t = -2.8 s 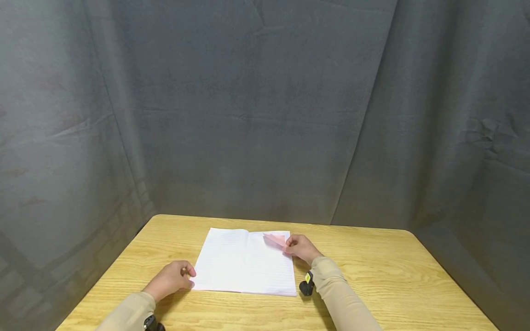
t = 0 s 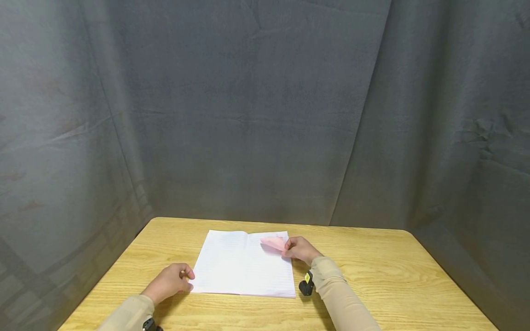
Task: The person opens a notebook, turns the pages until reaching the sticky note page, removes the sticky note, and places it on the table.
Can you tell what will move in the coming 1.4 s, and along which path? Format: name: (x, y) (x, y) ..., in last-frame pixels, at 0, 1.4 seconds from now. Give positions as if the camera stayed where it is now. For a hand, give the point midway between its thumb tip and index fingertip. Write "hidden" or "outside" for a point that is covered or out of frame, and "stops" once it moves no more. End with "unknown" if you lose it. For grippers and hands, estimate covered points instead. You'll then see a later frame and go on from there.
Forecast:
pink sticky note: (273, 243) (293, 228)
right hand: (288, 256) (308, 242)

